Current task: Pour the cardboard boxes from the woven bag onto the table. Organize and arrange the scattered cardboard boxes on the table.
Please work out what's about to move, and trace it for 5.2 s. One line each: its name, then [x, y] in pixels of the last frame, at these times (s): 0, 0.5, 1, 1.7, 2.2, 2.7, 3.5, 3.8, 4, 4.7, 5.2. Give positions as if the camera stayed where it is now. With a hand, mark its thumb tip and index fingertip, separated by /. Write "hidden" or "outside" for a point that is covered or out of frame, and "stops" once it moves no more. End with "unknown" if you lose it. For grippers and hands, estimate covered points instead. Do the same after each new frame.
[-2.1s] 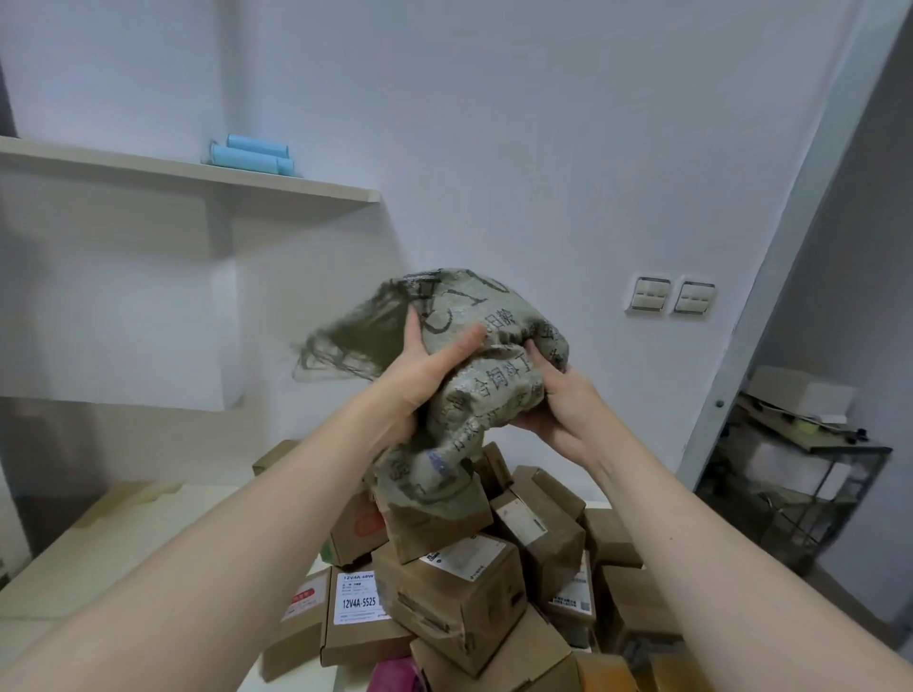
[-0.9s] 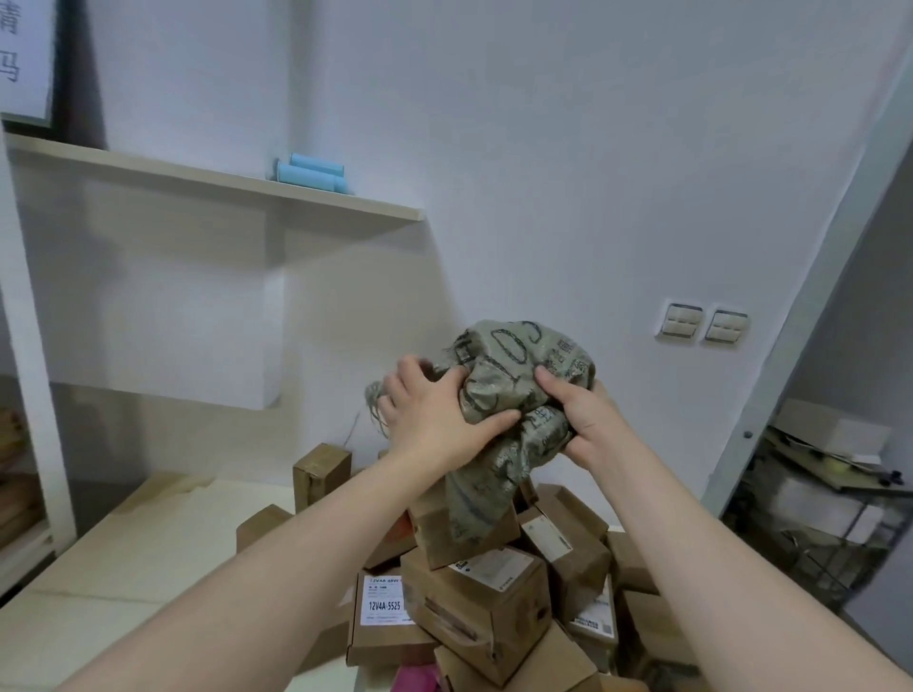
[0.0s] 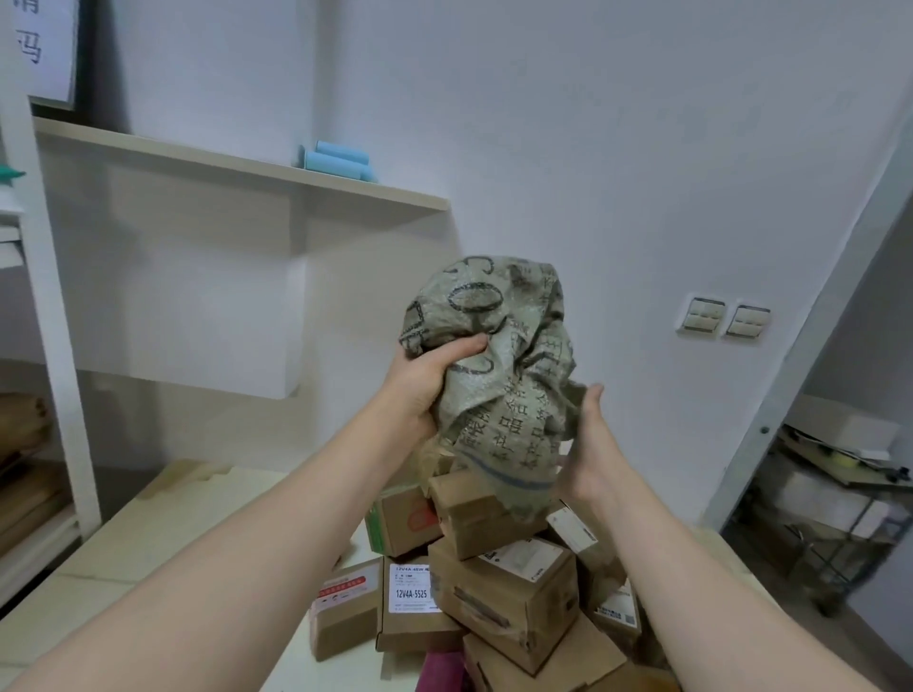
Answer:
gray-green woven bag: [492, 374] [405, 449] [295, 482] [200, 496] [178, 477] stops
small taped box with two labels: hidden hidden hidden hidden hidden hidden [585, 546] [585, 546] [583, 539] [735, 683] [735, 683]
square tuck-flap mailer box: [556, 663] [556, 663] [556, 663] [556, 663] [556, 663] [556, 663] [556, 663] [556, 663] [556, 663] [570, 679] [584, 688]
large flat box labeled 12V4A-5525: [414, 602] [414, 602] [414, 602] hidden hidden hidden hidden hidden [429, 600] [399, 619] hidden
large taped brown box: [478, 511] [478, 511] [478, 511] [478, 511] [478, 511] [478, 511] [478, 511] [314, 513] [231, 563] [217, 607] [217, 607]
thick box with white shipping label: [506, 596] [506, 596] [506, 596] [506, 596] [506, 596] [506, 596] [466, 582] [353, 600] [314, 597] hidden hidden
left hand: [495, 351]/[475, 338] [406, 420]/[368, 396] [282, 457]/[249, 440] [172, 510]/[184, 470] [174, 494]/[167, 456] [272, 492]/[267, 500] [499, 594]/[447, 548] [456, 541]/[446, 507] [401, 574]/[401, 549] [428, 610]/[419, 552] [474, 517]/[484, 472]
right hand: [598, 376]/[536, 412] [418, 394]/[409, 397] [286, 460]/[309, 430] [190, 481]/[226, 469] [210, 483]/[254, 461] [301, 475]/[314, 464] [486, 628]/[507, 550] [406, 611]/[405, 595] [473, 582]/[472, 545] [528, 595]/[541, 573] [499, 523]/[484, 498]

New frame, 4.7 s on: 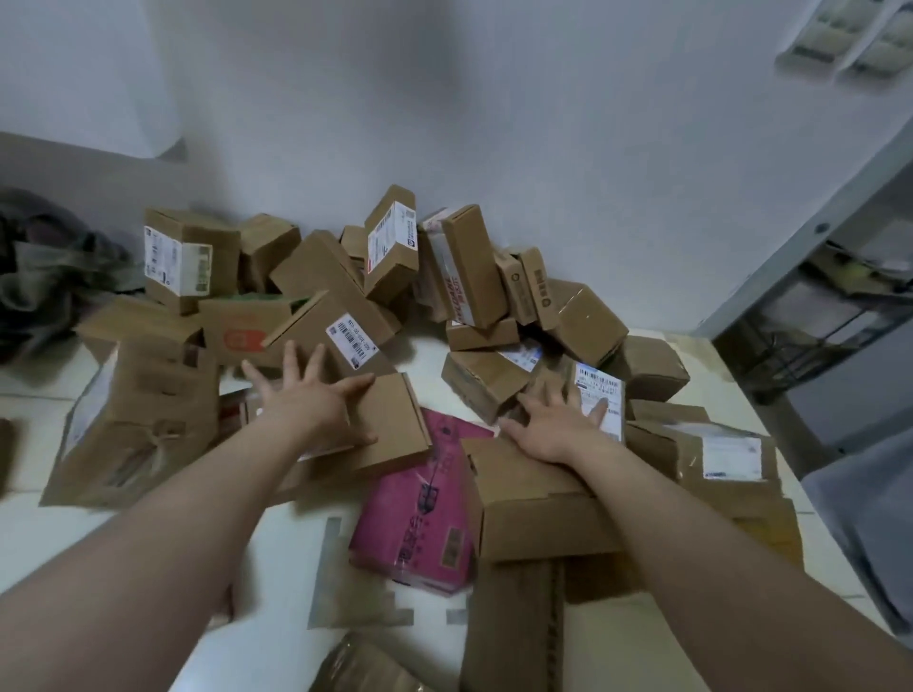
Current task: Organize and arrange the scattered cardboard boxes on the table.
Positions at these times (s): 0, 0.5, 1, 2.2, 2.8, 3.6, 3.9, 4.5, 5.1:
pink box: [421, 502] [421, 502] [421, 502] [421, 502] [388, 505] [317, 539] [306, 545] [306, 545] hidden
small box with blue-edged label: [649, 367] [649, 367] [649, 367] [649, 367] [649, 367] [649, 367] [649, 367] [649, 367] [678, 367]
box with red-lettered white tape: [464, 267] [461, 250] [576, 298] stops
small box covered by large label: [595, 404] [597, 402] [599, 400] [599, 400] [599, 400] [599, 400] [599, 400] [612, 390] [577, 392]
box with orange tape: [652, 554] [652, 554] [652, 554] [652, 554] [652, 554] [721, 647] [729, 687] [713, 640] [713, 640]
square tuck-flap mailer box: [539, 497] [552, 499] [552, 499] [552, 492] [593, 495] [501, 492] stops
long flat brown box: [514, 628] [514, 628] [514, 628] [514, 628] [514, 628] [514, 628] [541, 648] [592, 662] hidden
small flat box labeled 12V4A: [391, 243] [397, 234] [487, 319] stops
large flat box labeled 12V4A-5525: [349, 435] hidden hidden [145, 512] [145, 512] [145, 512] [145, 512] hidden hidden
long box wrapped in shiny tape: [364, 668] [364, 668] [364, 668] [364, 668] [364, 668] outside outside hidden hidden
wide flat box with barcode sticker: [331, 340] [331, 340] [331, 340] [287, 477] [279, 430] [279, 430] [279, 430] [279, 430] hidden
brown box with red-marked wraparound label: hidden hidden [299, 264] [208, 294] [208, 294] [208, 294] [208, 294] hidden hidden
plain brown flat box: [317, 271] [317, 271] [433, 271] [324, 302] [324, 302] [324, 302] [324, 302] [324, 302] hidden
left hand: [377, 433]/[369, 368] [441, 329]/[456, 273] [392, 320]/[395, 268] [371, 402]/[364, 360] [368, 567]/[357, 475] outside/[465, 616] outside/[635, 584] [702, 425]/[668, 390] [684, 358]/[673, 337]
right hand: [500, 417]/[518, 390] [472, 336]/[456, 305] [544, 352]/[562, 326] [483, 410]/[488, 366] [468, 550]/[463, 486] outside/[596, 630] outside/[714, 644] [734, 455]/[722, 426] [691, 364]/[726, 332]

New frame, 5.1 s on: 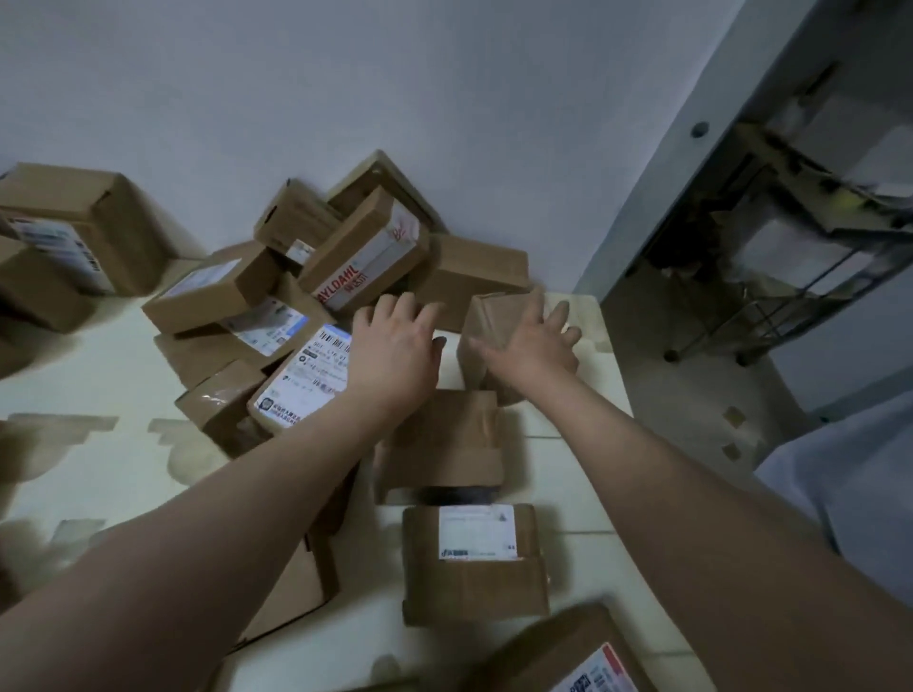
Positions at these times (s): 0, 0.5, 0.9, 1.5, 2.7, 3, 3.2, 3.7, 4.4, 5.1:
small box with blue-edged label: [502, 340] [576, 347] [575, 353] [594, 311] [585, 303] stops
oblong box with white and blue label: [471, 274] [464, 291] [449, 344] [521, 302] [515, 293] stops
brown box with long barcode label: [439, 445] [439, 445] [439, 445] [439, 445] [442, 455] [478, 435] [485, 437] [526, 394] [505, 377] [504, 369]
small taped box with two labels: [474, 561] [474, 561] [474, 561] [474, 561] [565, 496] [612, 455] [601, 455] [601, 404] [605, 384] [605, 384]
box with red-lettered white tape: [364, 253] [364, 253] [364, 253] [364, 253] [364, 253] [364, 253] [364, 253] [364, 253] [364, 253] [423, 289]
left hand: [442, 333]/[437, 302] [512, 323]/[493, 266] [508, 354]/[468, 336] [507, 333]/[527, 304] [426, 536]/[403, 402] [494, 472]/[444, 454] [492, 479]/[467, 438] [532, 387]/[480, 372] [478, 364]/[463, 337] [395, 276]/[403, 228]
right hand: [474, 339]/[540, 291] [610, 398]/[600, 337] [560, 392]/[586, 353] [572, 340]/[597, 310] [586, 566]/[601, 451] [570, 524]/[596, 481] [594, 513]/[622, 447] [571, 430]/[613, 404] [483, 440]/[539, 348] [432, 309]/[456, 255]

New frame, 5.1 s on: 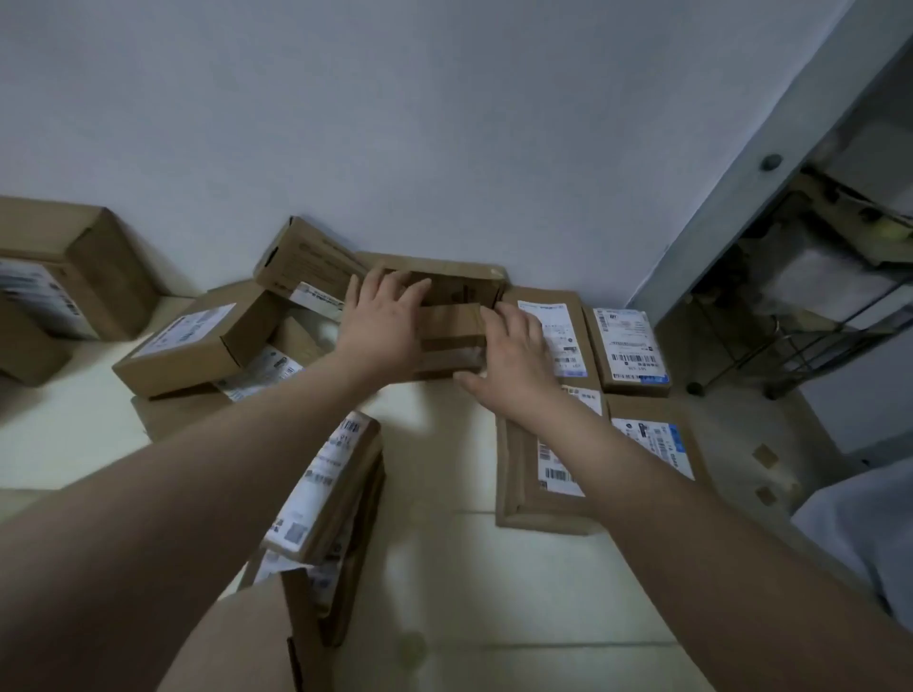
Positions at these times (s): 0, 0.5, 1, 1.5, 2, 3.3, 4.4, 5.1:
box with red-lettered white tape: [445, 340] [403, 366] [406, 378] [431, 413] [457, 343] [468, 348] stops
flat box with black print: [442, 280] [442, 280] [417, 289] [369, 337] [366, 373] [375, 355] [374, 366] [374, 366]
narrow flat box with small label: [311, 271] [264, 311] [240, 304] [240, 304] [240, 304] [228, 360] [269, 356] [269, 356]
small box covered by large label: [325, 485] [325, 485] [325, 485] [325, 485] [325, 485] [325, 485] [442, 475] [468, 473]
box with yellow-marked label: [321, 578] [321, 578] [321, 578] [321, 578] [321, 578] [321, 578] [311, 543] [377, 531]
left hand: [414, 327]/[424, 271] [291, 338]/[303, 313] [389, 321]/[405, 254] [303, 321]/[321, 307] [286, 329]/[304, 304] [292, 390]/[270, 339] [333, 486]/[309, 435] [384, 638]/[354, 473]
right hand: [457, 366]/[484, 303] [447, 364]/[413, 318] [384, 422]/[419, 346] [398, 450]/[409, 370] [436, 389]/[429, 366] [359, 420]/[338, 385] [387, 499]/[437, 420] [431, 551]/[421, 485]

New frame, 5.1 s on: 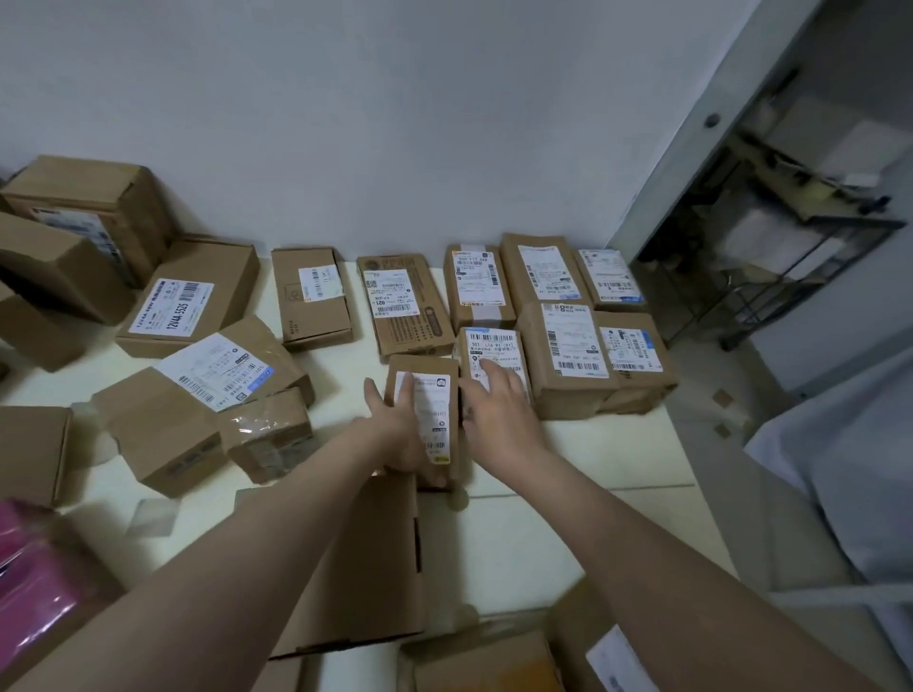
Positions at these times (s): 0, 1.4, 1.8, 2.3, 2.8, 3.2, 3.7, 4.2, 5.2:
box with orange tape: [478, 659] [521, 496] [553, 499] [569, 468] stops
box with red-cornered label: [606, 642] [679, 578] [677, 506] [660, 472] [669, 465] stops
square tuck-flap mailer box: [342, 564] [342, 564] [342, 564] [342, 564] [341, 537] [377, 597] [402, 624] [421, 602] [460, 549]
left hand: [442, 480]/[403, 371] [554, 514]/[486, 522] [563, 562]/[546, 481] [534, 510]/[516, 457] [297, 515]/[272, 472] [339, 589]/[319, 531] [371, 625]/[334, 616] [341, 600]/[334, 621] [408, 617]/[405, 555]
right hand: [472, 416]/[460, 372] [648, 572]/[717, 504] [671, 547]/[717, 504] [661, 479]/[658, 439] outside/[358, 527] outside/[405, 570] outside/[434, 606] [473, 612]/[493, 599] [509, 638]/[511, 615]

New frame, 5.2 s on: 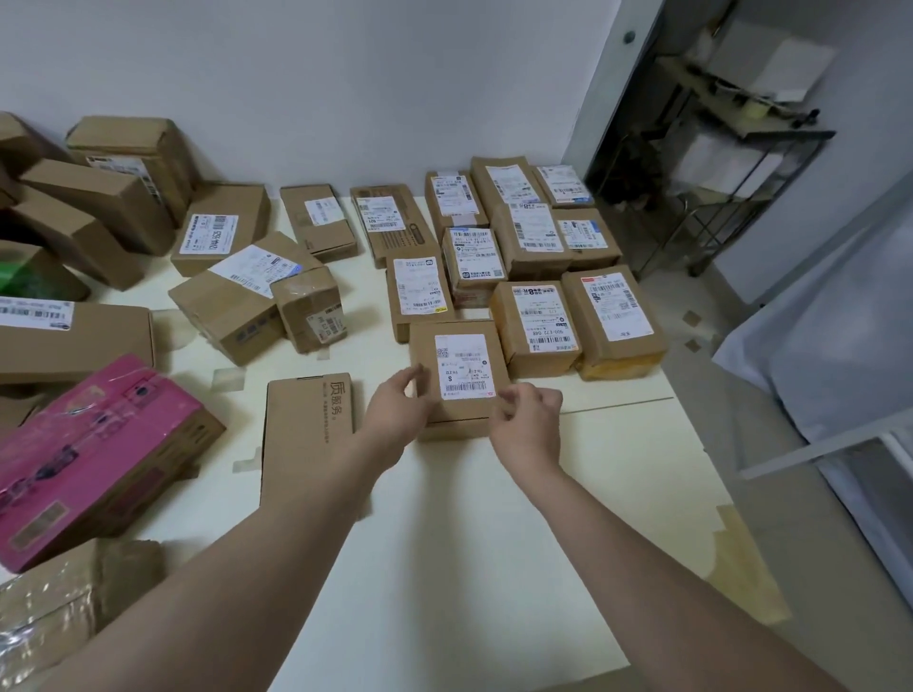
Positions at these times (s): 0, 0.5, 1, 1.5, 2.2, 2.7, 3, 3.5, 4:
narrow flat box with small label: [318, 221] [318, 221] [318, 221] [318, 221] [318, 221] [311, 215] [321, 215] [335, 213] [335, 213]
long flat brown box: [310, 439] [321, 418] [360, 389] [372, 407] [372, 407] [372, 407] [372, 407] [372, 407] [381, 414]
wide taped box with blue-striped label: [242, 295] [242, 295] [242, 295] [255, 281] [278, 301] [281, 310] [281, 310] [286, 307] [290, 306]
tiny clear-taped box: [310, 308] [310, 308] [310, 308] [311, 315] [358, 305] [368, 311] [368, 311] [355, 300] [346, 275]
small flat box labeled 12V4A: [221, 227] [221, 227] [221, 227] [221, 227] [221, 227] [219, 224] [259, 220] [278, 217] [278, 217]
left hand: [426, 396]/[419, 368] [366, 434]/[308, 399] [338, 414]/[346, 393] [273, 297]/[220, 252] [314, 321]/[242, 281] [217, 231]/[197, 208] [255, 244]/[252, 224] [284, 268]/[239, 267] [266, 323]/[229, 315]
right hand: [497, 406]/[497, 395] [377, 433]/[370, 421] [357, 453]/[352, 430] [319, 322]/[291, 268] [344, 309]/[346, 271] [313, 237]/[311, 231] [317, 240]/[313, 231] [349, 252]/[348, 238] [337, 336]/[352, 320]

